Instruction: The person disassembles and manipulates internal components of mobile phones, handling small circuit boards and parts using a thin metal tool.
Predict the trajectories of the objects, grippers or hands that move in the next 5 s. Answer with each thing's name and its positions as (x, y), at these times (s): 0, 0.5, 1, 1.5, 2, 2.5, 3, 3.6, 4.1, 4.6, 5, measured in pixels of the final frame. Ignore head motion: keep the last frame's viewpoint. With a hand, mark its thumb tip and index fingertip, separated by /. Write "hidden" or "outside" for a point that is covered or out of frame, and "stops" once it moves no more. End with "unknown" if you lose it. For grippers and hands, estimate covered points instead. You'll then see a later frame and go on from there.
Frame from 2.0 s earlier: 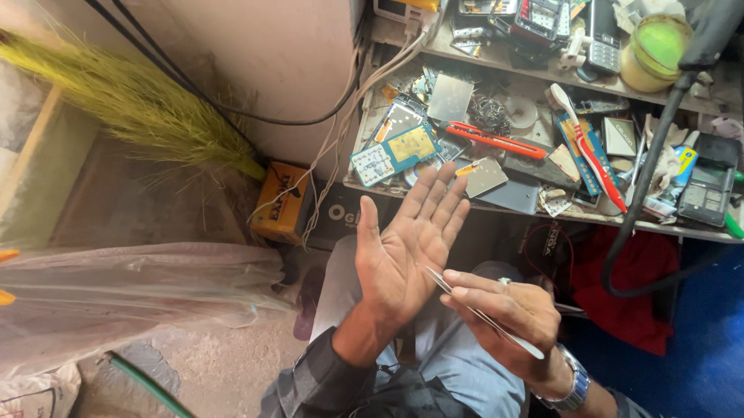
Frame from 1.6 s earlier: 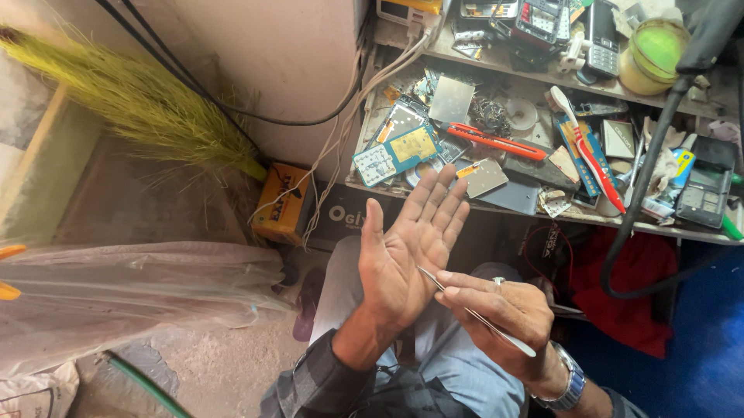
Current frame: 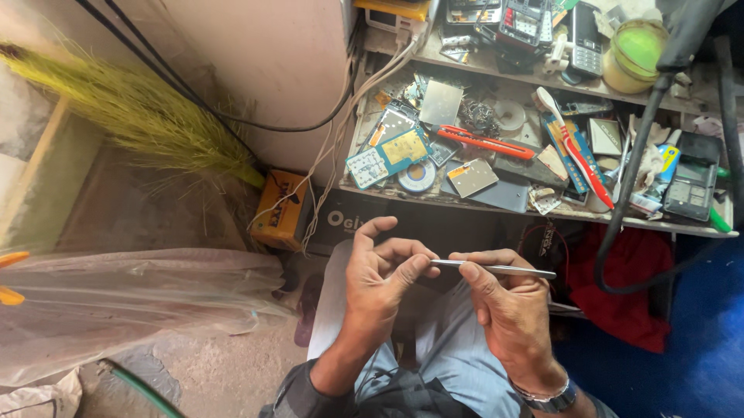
metal tweezers: (494, 268) (492, 267) (491, 268) (491, 266) (513, 256) (514, 229) (481, 171) (493, 175) (501, 179) stops
blue phone circuit board: (388, 157) (388, 157) (388, 157) (388, 157) (388, 157) (393, 151) (403, 152) (412, 153) (415, 153) stops
left hand: (422, 258)/(396, 221) (420, 257)/(394, 224) (420, 263)/(397, 232) (414, 258)/(386, 209) (379, 189)/(371, 130) (396, 186)/(373, 144) (399, 174)/(403, 144) (399, 174)/(396, 132) (400, 178)/(423, 163) (408, 180)/(424, 155) (407, 183)/(419, 163)
right hand: (468, 268)/(464, 259) (470, 269)/(467, 259) (467, 270)/(466, 262) (470, 265)/(469, 260) (498, 254)/(498, 249) (496, 226)/(499, 219) (454, 163)/(454, 161) (468, 167)/(471, 162) (479, 170)/(481, 166) (474, 175)/(476, 172) (471, 175)/(473, 171)

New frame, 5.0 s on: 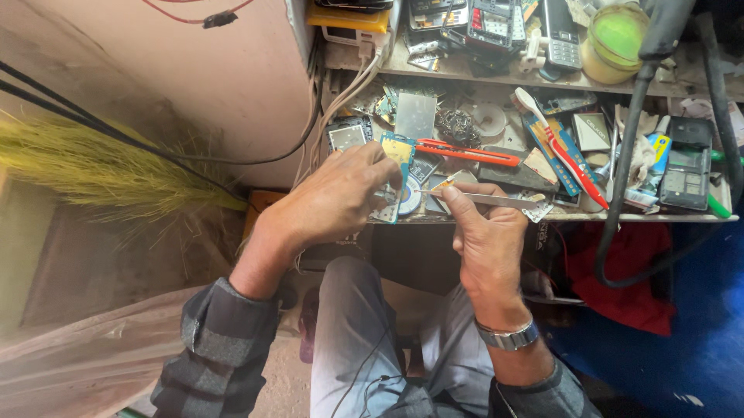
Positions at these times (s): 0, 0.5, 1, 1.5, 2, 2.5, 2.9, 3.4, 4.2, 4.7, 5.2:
metal tweezers: (481, 199) (462, 203) (454, 206) (453, 209) (448, 206) (446, 206) (449, 205) (452, 207) (452, 206) (449, 201) (446, 199)
left hand: (385, 209)/(395, 187) (381, 205)/(387, 193) (376, 199)/(385, 194) stops
right hand: (451, 192)/(453, 187) (430, 195)/(437, 193) (423, 200)/(432, 195) (423, 201)/(430, 198) (417, 198)/(421, 196) (414, 199)/(419, 198) (415, 199)/(421, 198) (419, 198)/(425, 198) (419, 198)/(425, 196) (417, 194)/(422, 193) (416, 193)/(420, 192)

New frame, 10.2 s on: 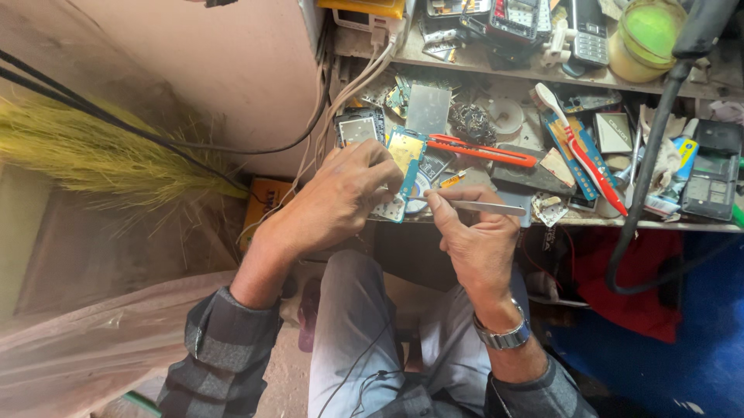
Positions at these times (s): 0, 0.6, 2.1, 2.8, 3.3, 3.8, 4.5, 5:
metal tweezers: (466, 204) (465, 203) (481, 200) (418, 226) (417, 225) (531, 237) (701, 285) (558, 255)
left hand: (387, 199)/(393, 191) (387, 199)/(393, 191) (391, 200)/(397, 184) (391, 202)/(396, 188) (389, 206)/(397, 190) (387, 205)/(391, 187) (413, 305)/(427, 290) (391, 264)/(398, 244)
right hand: (431, 197)/(439, 197) (431, 196)/(437, 195) (453, 193)/(454, 191) (422, 224)/(405, 196) (416, 226)/(406, 197) (512, 221)/(512, 215) (659, 258)/(646, 254) (520, 244)/(517, 245)

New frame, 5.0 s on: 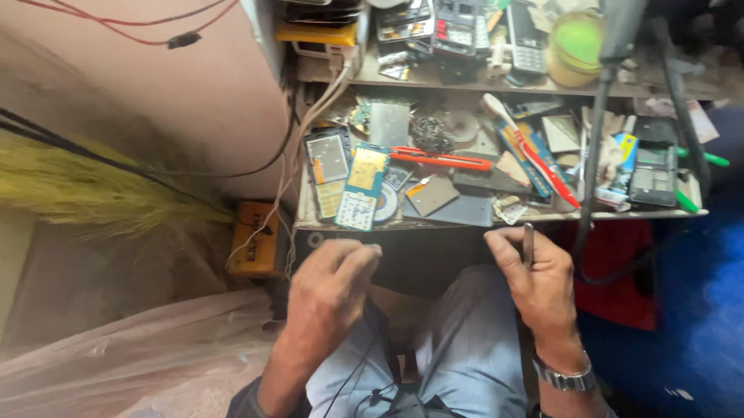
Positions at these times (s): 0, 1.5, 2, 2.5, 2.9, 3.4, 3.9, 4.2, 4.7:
metal tweezers: (528, 247) (482, 250) (533, 243) (534, 234) (529, 233) (536, 234) (545, 222) (528, 279) (499, 373)
white keypad dome sheet: (509, 209) (509, 209) (509, 209) (509, 209) (515, 211) (513, 208) (516, 186) (594, 200) (472, 316)
left hand: (372, 269)/(375, 249) (361, 244)/(377, 207) (357, 247)/(375, 206) (355, 299)/(369, 264) (364, 313)/(380, 275) (376, 318)/(391, 282) (443, 289)/(445, 273) (356, 278)/(371, 266) (406, 331)/(422, 328)
right hand: (492, 240)/(491, 241) (448, 251)/(445, 251) (489, 239)/(494, 231) (509, 229)/(524, 205) (507, 228)/(524, 207) (525, 226)/(528, 214) (527, 202)/(538, 199) (618, 221)/(614, 226) (482, 339)/(489, 331)

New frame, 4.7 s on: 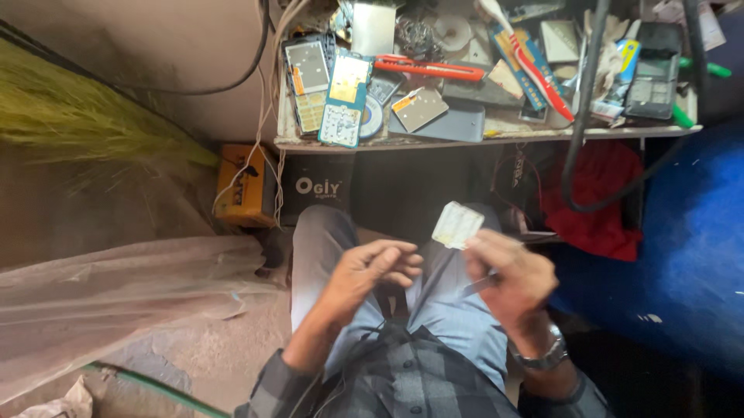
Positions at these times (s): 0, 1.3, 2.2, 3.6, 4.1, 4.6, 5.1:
metal tweezers: (484, 280) (456, 250) (448, 248) (630, 203) (534, 174) (488, 183) (488, 178)
white keypad dome sheet: (457, 225) (425, 227) (426, 229) (509, 62) (495, 54) stops
left hand: (393, 252)/(410, 251) (424, 242)/(422, 239) (418, 248)/(419, 235) (504, 65)/(488, 68) (464, 190)/(465, 168) (423, 190)/(421, 172) (410, 187)/(408, 187)
right hand: (467, 250)/(475, 239) (434, 247)/(433, 235) (430, 247)/(430, 229) (578, 199)/(569, 201) (491, 182)/(481, 186) (444, 190)/(436, 189) (467, 173)/(439, 176)

